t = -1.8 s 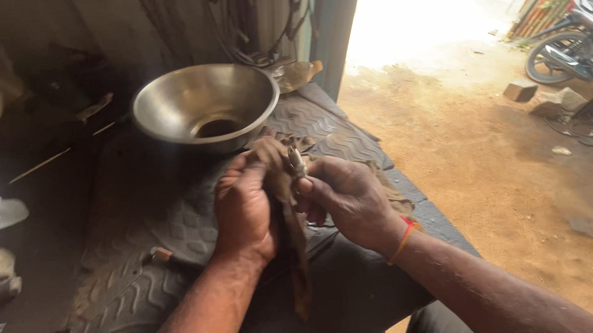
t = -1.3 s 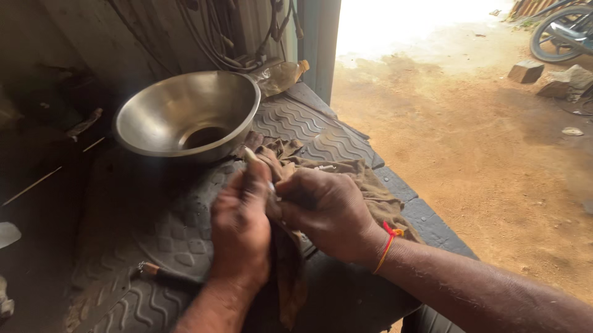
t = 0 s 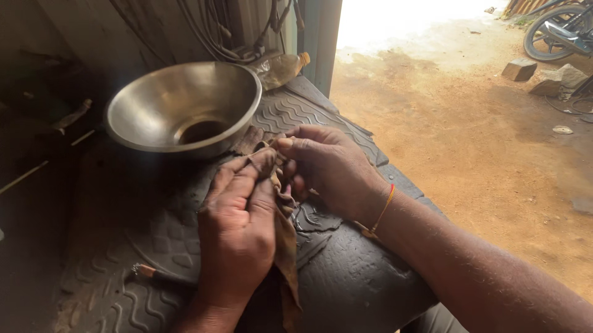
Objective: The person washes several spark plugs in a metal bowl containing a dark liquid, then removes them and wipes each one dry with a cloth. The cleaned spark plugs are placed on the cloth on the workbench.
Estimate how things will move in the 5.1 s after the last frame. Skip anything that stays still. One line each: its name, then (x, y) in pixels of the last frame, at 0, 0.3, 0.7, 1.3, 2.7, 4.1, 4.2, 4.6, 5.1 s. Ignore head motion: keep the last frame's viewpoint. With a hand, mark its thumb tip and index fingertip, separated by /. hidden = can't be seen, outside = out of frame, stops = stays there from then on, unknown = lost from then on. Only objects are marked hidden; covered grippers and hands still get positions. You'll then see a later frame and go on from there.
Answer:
spark plug: hidden hidden hidden hidden hidden (248, 201) (246, 199) (233, 190) (218, 177)
stained reddish-brown rag: (284, 231) (285, 250) (285, 251) (285, 240) (288, 259) (267, 229) (257, 238) (271, 229) (269, 216)
left hand: (266, 177)/(274, 159) (275, 173)/(271, 153) (288, 181)/(283, 168) (261, 176)/(270, 173) (304, 199)/(278, 171) (237, 188)/(246, 198) (234, 185)/(247, 197) (250, 185)/(255, 198) (216, 181)/(216, 162)
right hand: (284, 140)/(284, 152) (288, 142)/(281, 154) (293, 141)/(285, 150) (289, 141)/(283, 153) (272, 163)/(276, 178) (286, 186)/(281, 170) (264, 211)/(253, 191) (258, 196)/(268, 193) (270, 172)/(268, 151)

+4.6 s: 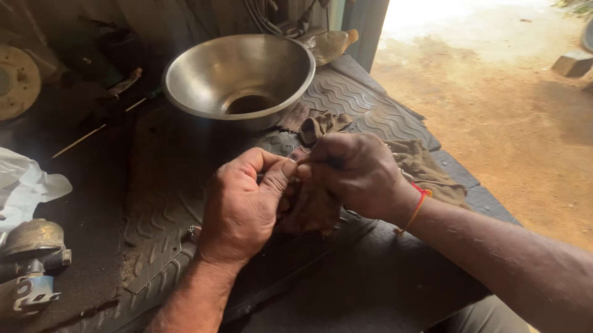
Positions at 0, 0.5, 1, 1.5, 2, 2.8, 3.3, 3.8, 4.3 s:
spark plug: (277, 164) (262, 151) (252, 160) (256, 159) (259, 164) hidden hidden hidden (285, 172)
stained reddish-brown rag: (310, 205) (310, 192) (292, 211) (295, 215) (305, 205) (307, 216) (312, 205) (313, 225) (310, 208)
left hand: (294, 160)/(297, 173) (261, 154)/(260, 136) (232, 143)/(249, 151) (252, 156)/(245, 141) (240, 141)/(258, 160) (280, 155)/(294, 183) (292, 171)/(301, 178) (272, 160)/(294, 171) (276, 165)/(285, 168)
right hand: (299, 172)/(308, 170) (314, 148)/(311, 127) (302, 184)/(297, 171) (301, 183)/(300, 170) (317, 179)/(295, 164) (299, 181)/(292, 164) (306, 143)/(304, 142) (290, 192)/(290, 179) (297, 149)/(298, 148)

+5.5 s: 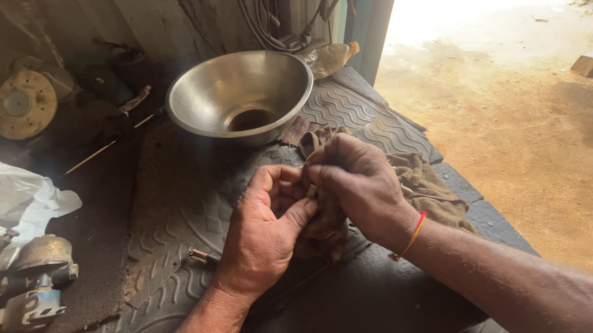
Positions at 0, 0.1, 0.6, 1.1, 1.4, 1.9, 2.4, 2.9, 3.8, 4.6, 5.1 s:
spark plug: (306, 185) (308, 185) (272, 173) (282, 177) (292, 176) (295, 181) (288, 176) (280, 172) (287, 178) (281, 169) (245, 167)
stained reddish-brown rag: (324, 222) (324, 212) (313, 229) (322, 224) (326, 225) (325, 224) (325, 231) (325, 220) (327, 233) (324, 231) (322, 236)
left hand: (315, 200)/(305, 178) (308, 200)/(302, 172) (272, 174)/(276, 172) (283, 178)/(284, 174) (279, 175)/(289, 170) (288, 176)/(295, 180) (283, 171)/(287, 180) (260, 168)/(264, 156) (276, 173)/(281, 168) (276, 173)/(284, 164) (235, 158)/(253, 145)
right hand: (315, 169)/(312, 166) (321, 158)/(318, 155) (301, 180)/(299, 170) (302, 179)/(304, 177) (309, 179)/(313, 173) (311, 179)/(316, 177) (303, 190)/(309, 182) (320, 166)/(319, 165) (309, 177)/(311, 174) (307, 176)/(310, 172) (301, 190)/(298, 181)

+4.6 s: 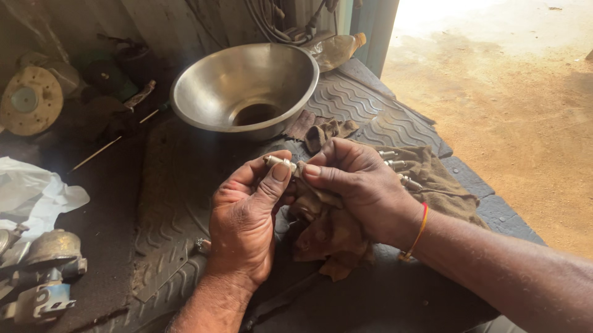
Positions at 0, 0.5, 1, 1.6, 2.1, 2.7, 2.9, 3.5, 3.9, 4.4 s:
spark plug: (285, 165) (248, 163) (274, 169) (299, 181) (298, 173) (295, 180) (298, 171) (294, 167) (288, 180) (312, 186)
stained reddish-brown rag: (329, 227) (327, 232) (327, 227) (342, 242) (341, 258) (338, 242) (337, 249) (335, 216) (335, 220) (338, 225)
left hand: (280, 169)/(288, 159) (239, 154)/(256, 140) (267, 165)/(283, 144) (292, 177)/(311, 159) (281, 178)/(300, 150) (288, 173)/(305, 158) (282, 179)/(302, 150) (280, 170)/(299, 162) (270, 170)/(291, 184) (314, 195)/(311, 181)
right hand: (311, 171)/(315, 168) (305, 186)/(303, 177) (313, 169)/(304, 161) (323, 185)/(309, 175) (306, 191)/(303, 181) (316, 178)/(305, 167) (308, 188)/(308, 179) (329, 151)/(322, 148) (319, 169)/(307, 160) (329, 149)/(324, 150)

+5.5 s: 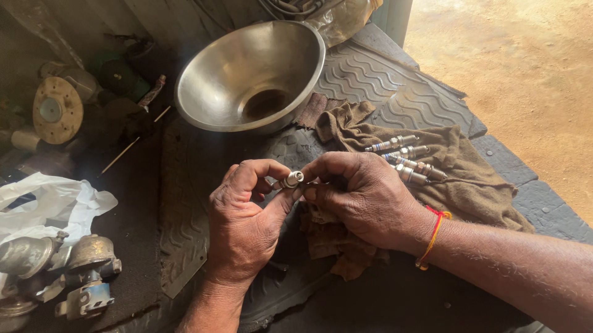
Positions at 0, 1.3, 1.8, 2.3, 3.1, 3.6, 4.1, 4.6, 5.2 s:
spark plug: (290, 180) (285, 184) (286, 185) (286, 183) (278, 185) (279, 188) (288, 189) (280, 183) (260, 176)
stained reddish-brown rag: (340, 239) (334, 243) (335, 244) (333, 243) (330, 243) (328, 244) (330, 245) (327, 243) (326, 227)
left hand: (299, 185)/(286, 171) (292, 190)/(281, 179) (291, 191)/(279, 180) (290, 188)/(280, 177) (287, 190)/(273, 180) (289, 197)/(281, 182) (295, 201)/(286, 182) (284, 191)/(287, 172) (254, 179)/(260, 166)
right hand: (305, 193)/(301, 187) (304, 199)/(299, 189) (303, 200)/(299, 191) (304, 199)/(299, 190) (302, 196)/(294, 187) (301, 195)/(290, 176) (301, 196)/(296, 181) (299, 195)/(297, 181) (311, 172)/(307, 164)

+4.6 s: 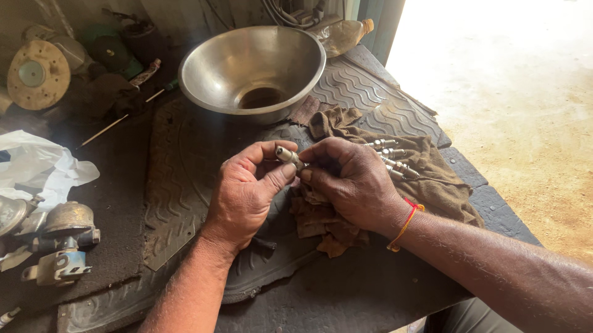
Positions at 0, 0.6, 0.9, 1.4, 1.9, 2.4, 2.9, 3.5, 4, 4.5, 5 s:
spark plug: (291, 159) (274, 151) (288, 155) (291, 152) (296, 157) (302, 162) (302, 168) (304, 169) (305, 169) (290, 163) (286, 162)
stained reddish-brown rag: (326, 218) (327, 203) (332, 193) (335, 183) (326, 218) (329, 211) (331, 217) (333, 215) (326, 215) (341, 202) (326, 215)
left hand: (294, 166)/(298, 151) (268, 152)/(274, 143) (285, 157)/(289, 148) (284, 153)/(292, 146) (292, 160)/(296, 168) (296, 160)/(301, 165) (298, 166)/(301, 159) (298, 157)/(295, 175) (301, 162)/(299, 174) (280, 160)/(281, 154) (283, 159)/(279, 148)
right hand: (306, 172)/(304, 161) (319, 152)/(316, 147) (339, 134)/(337, 128) (358, 119)/(355, 115) (305, 179)/(306, 170) (308, 166)/(312, 163) (313, 178)/(318, 167) (312, 173)/(321, 165) (311, 169)/(321, 160) (343, 140)/(343, 136) (313, 175)/(318, 168)

